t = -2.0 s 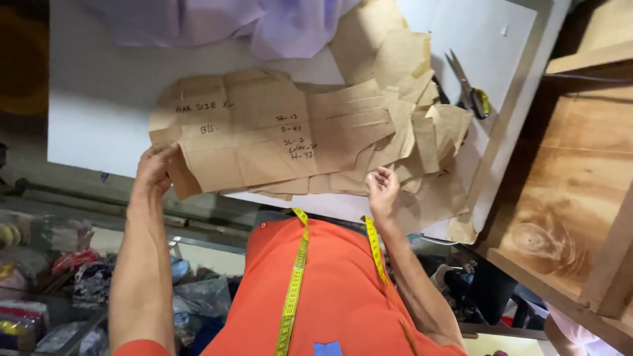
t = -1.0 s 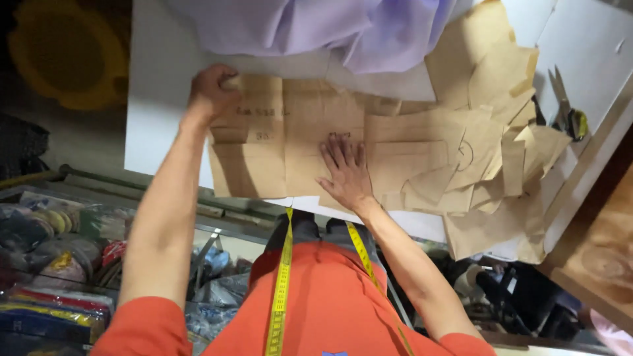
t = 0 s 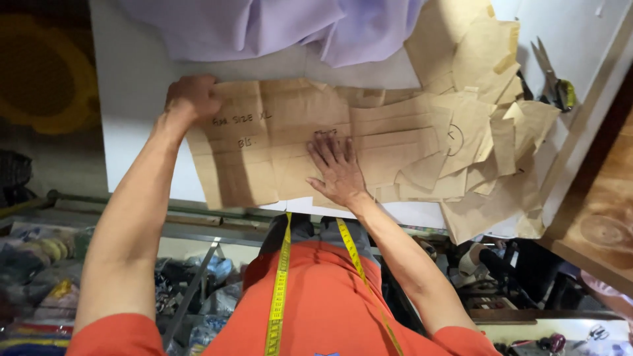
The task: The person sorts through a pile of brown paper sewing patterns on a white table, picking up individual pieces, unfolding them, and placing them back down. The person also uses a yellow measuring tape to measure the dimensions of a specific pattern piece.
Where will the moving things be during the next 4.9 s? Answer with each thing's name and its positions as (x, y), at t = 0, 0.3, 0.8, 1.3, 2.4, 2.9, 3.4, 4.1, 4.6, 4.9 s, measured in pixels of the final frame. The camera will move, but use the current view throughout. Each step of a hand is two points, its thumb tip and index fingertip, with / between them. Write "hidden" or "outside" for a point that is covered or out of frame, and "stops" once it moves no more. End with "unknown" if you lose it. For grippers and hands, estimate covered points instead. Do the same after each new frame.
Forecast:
left hand: (214, 101)/(216, 87) (215, 101)/(211, 103) (222, 99)/(218, 90) (199, 99)/(205, 97) (212, 108)/(209, 98) (197, 105)/(190, 103) (194, 111)/(187, 100) (189, 117)/(188, 102) (182, 91)/(181, 106) (176, 87)/(169, 91)

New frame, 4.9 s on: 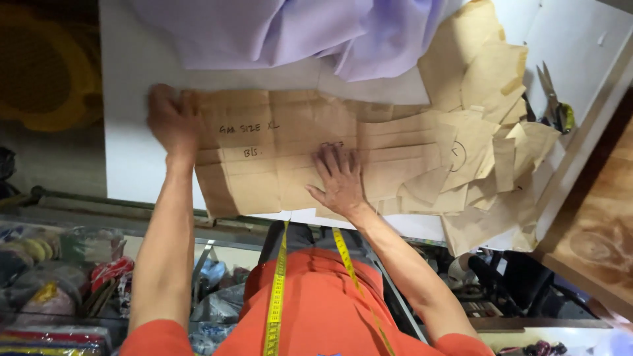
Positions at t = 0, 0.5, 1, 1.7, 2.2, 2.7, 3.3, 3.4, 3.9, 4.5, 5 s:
large brown paper pattern marked SIZE XL: (312, 151) (311, 152) (311, 153) (310, 151) (311, 152) (305, 152) (292, 148) (289, 149) (270, 161) stops
brown paper sleeve pattern with circled XL: (457, 153) (457, 153) (457, 153) (457, 153) (457, 153) (457, 153) (457, 153) (455, 155) (439, 152) (543, 182) (274, 131)
left hand: (184, 93)/(175, 97) (305, 161)/(299, 132) (307, 162)/(299, 132) (306, 163)/(297, 134) (246, 126)/(224, 97) (237, 128)/(211, 93) (225, 122)/(198, 91) (249, 127)/(204, 96) (297, 177)/(280, 140) (330, 175)/(318, 158) (264, 184)/(257, 161)
right hand: (306, 187)/(313, 155) (307, 174)/(311, 131) (317, 130)/(319, 97) (319, 111)/(321, 107) (309, 135)/(312, 96) (313, 136)/(321, 92) (387, 181)/(408, 150) (434, 180)/(455, 164) (496, 172)/(499, 180) (614, 223)/(617, 228) (389, 204)/(397, 191)

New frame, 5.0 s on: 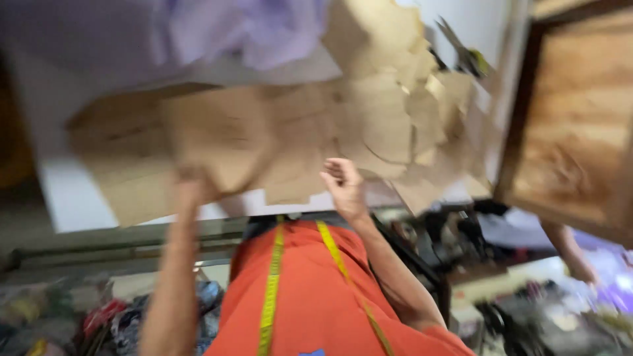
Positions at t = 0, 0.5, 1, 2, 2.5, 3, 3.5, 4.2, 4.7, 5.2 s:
brown paper sleeve pattern with circled XL: (220, 136) (144, 136) (158, 136) (153, 130) stops
small curved brown paper pattern with center crease: (388, 133) (391, 137) (393, 115) (395, 146) (381, 145) (375, 139) (368, 165) (282, 148) (182, 152) (151, 149)
long brown paper pattern marked 24 H 20: hidden (372, 112) (372, 112) (372, 112) (372, 112) (372, 112) (372, 112) (372, 112) (372, 112) (366, 125)
left hand: (218, 187)/(206, 167) (132, 170)/(124, 171) (167, 172)/(134, 159) (365, 139)/(343, 134) (391, 165)/(357, 130) (345, 147)/(337, 148) (326, 155)/(325, 154) (243, 162)/(243, 171) (168, 175)/(167, 184) (129, 184)/(104, 182)
right hand: (323, 174)/(329, 160) (373, 162)/(401, 133) (408, 148)/(403, 140) (387, 167)/(387, 158) (381, 173)/(379, 169) (397, 157)/(391, 161) (394, 171)/(395, 163) (328, 154)/(331, 147) (303, 146)/(307, 135) (337, 172)/(369, 140)

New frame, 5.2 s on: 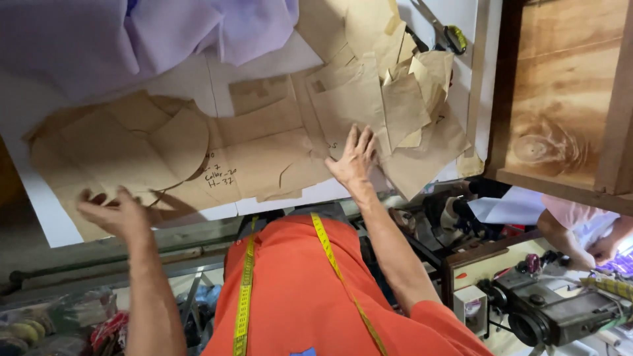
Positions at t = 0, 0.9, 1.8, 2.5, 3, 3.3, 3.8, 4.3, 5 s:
long brown paper pattern marked 24 H 20: (351, 111) (400, 114) (367, 116) (364, 123) (347, 123) (338, 126) (341, 124) (342, 124) (348, 128)
left hand: (116, 191)/(90, 191) (372, 135)/(372, 131) (348, 133)/(338, 118) (308, 130)/(302, 129) (283, 131)/(267, 130) (263, 125)/(249, 124) (253, 125)/(239, 123) (245, 137)/(248, 137) (286, 134)/(238, 120)
right hand: (327, 161)/(355, 125) (413, 144)/(427, 119) (405, 125)/(404, 121) (456, 119)/(456, 110) (445, 128)/(442, 127) (440, 134)/(435, 137) (440, 126)/(431, 139) (444, 134)/(436, 142) (453, 131)/(444, 137)

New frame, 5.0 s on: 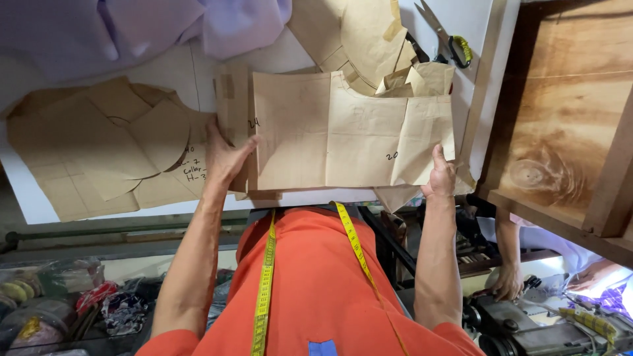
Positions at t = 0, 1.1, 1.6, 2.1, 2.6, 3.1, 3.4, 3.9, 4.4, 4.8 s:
long brown paper pattern marked 24 H 20: (334, 133) (319, 133) (300, 143) (282, 144) (175, 160) (79, 187) (45, 192) (49, 186) (49, 180) (92, 164)
left hand: (261, 137)/(216, 116) (206, 144)/(212, 144) (183, 151)/(185, 155) (158, 164)/(162, 163) (43, 199)/(39, 215) outside outside outside outside (69, 173)/(65, 167)
right hand: (443, 149)/(434, 153) (449, 148)/(443, 156) (427, 138)/(424, 151) (420, 134)/(419, 147) (320, 126)/(321, 126) (221, 129)/(221, 127) (196, 131)/(199, 125) (178, 135)/(185, 129) (176, 134)/(183, 126) (186, 132)/(198, 119)

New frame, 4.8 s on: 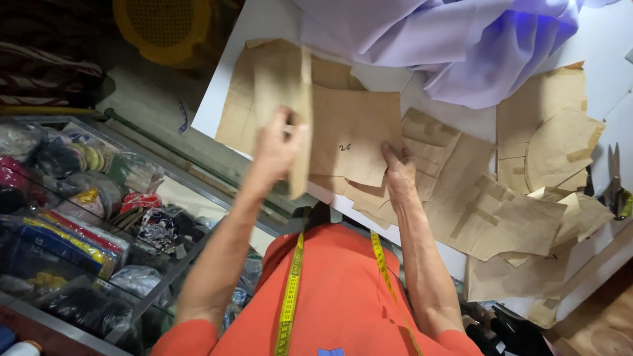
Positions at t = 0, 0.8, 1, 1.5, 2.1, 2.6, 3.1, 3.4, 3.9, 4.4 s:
long brown paper pattern marked 24 H 20: (316, 127) (333, 124) (328, 120) (309, 111) (354, 119) (343, 121) (340, 124) (333, 131) stops
brown paper bodice pattern patched with tape: (467, 190) (467, 190) (467, 190) (467, 190) (467, 190) (478, 208) (587, 278) outside outside (562, 263)
left hand: (307, 127)/(298, 118) (315, 140)/(279, 113) (305, 142)/(280, 122) (278, 120)/(254, 99) (366, 145)/(346, 130) (349, 162)/(350, 132) (351, 162)/(349, 132) (420, 205)/(417, 195) (520, 229)/(551, 268) (429, 194)/(445, 177)
right hand: (382, 141)/(391, 135) (358, 147)/(384, 146) (351, 153)/(362, 157) (365, 170)/(370, 163) (488, 248)/(514, 260) (504, 248)/(515, 252) (600, 319)/(630, 332) outside outside (604, 344)/(598, 338)

